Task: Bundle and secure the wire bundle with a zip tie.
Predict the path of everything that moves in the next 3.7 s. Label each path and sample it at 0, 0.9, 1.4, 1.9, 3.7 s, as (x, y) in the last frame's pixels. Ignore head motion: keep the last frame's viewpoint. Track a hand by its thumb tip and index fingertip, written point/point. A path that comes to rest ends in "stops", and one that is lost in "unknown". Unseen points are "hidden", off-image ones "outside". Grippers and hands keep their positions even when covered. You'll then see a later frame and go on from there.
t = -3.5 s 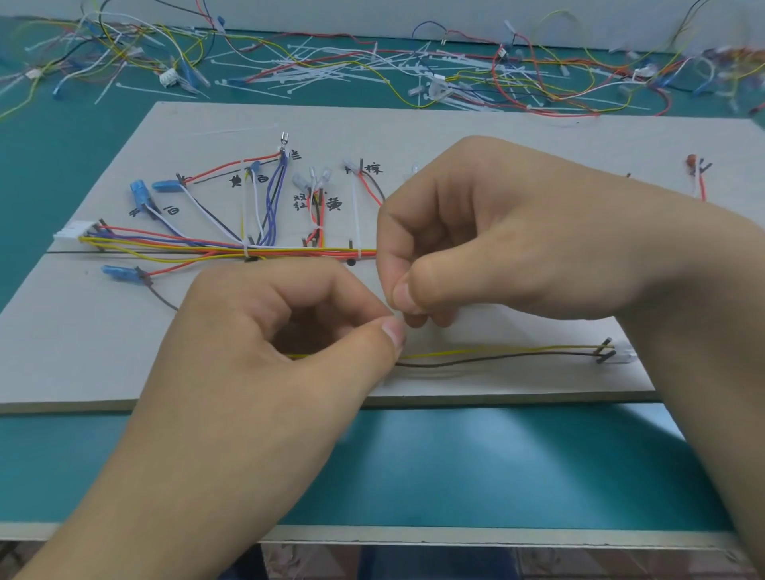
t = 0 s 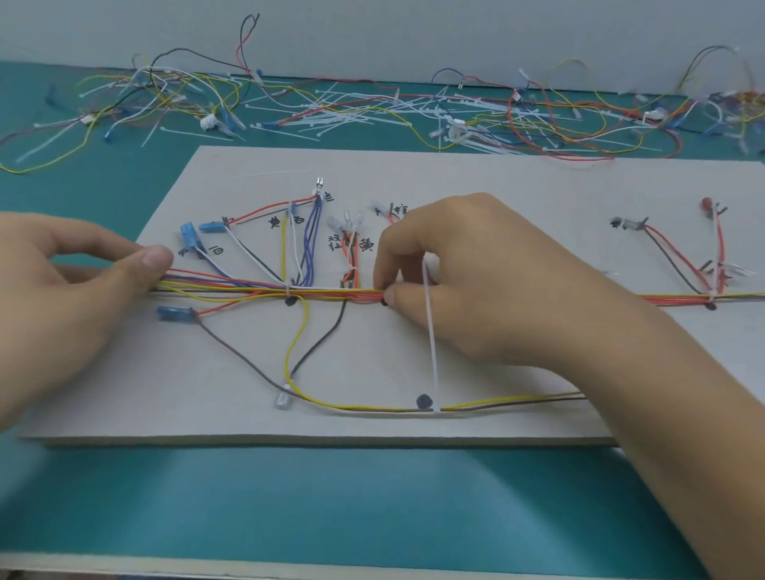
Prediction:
multicolored wire harness: (353, 294) (430, 305) (432, 305) (430, 304) (490, 172)
left hand: (119, 261)/(134, 305) (229, 306)/(234, 278) (201, 287)/(226, 256) (324, 373)/(303, 308) (363, 301)/(384, 301)
right hand: (390, 286)/(378, 286) (484, 297)/(471, 306) (484, 297)/(466, 306) (485, 297)/(460, 302) (432, 233)/(440, 197)

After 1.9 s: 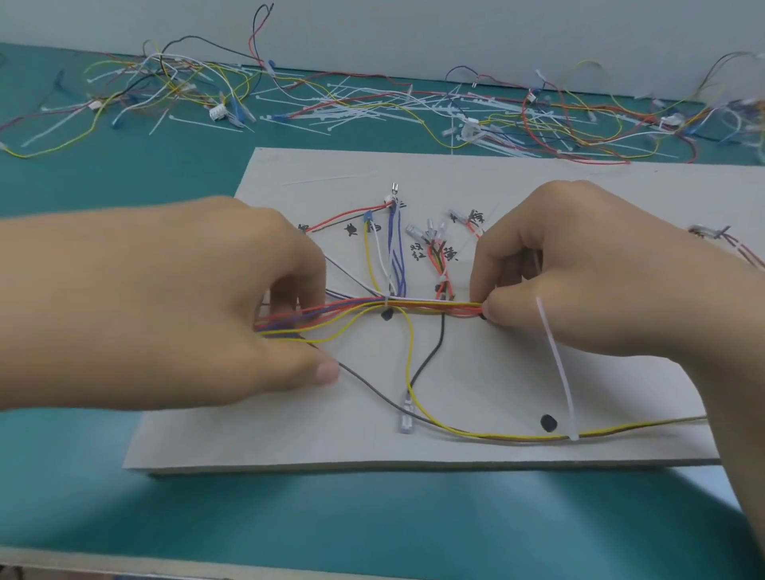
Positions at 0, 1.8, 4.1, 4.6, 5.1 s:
multicolored wire harness: (445, 307) (502, 173) hidden hidden hidden
left hand: (331, 374)/(312, 306) (371, 300)/(394, 302) unknown
right hand: (497, 301)/(471, 305) (447, 234)/(456, 197) unknown

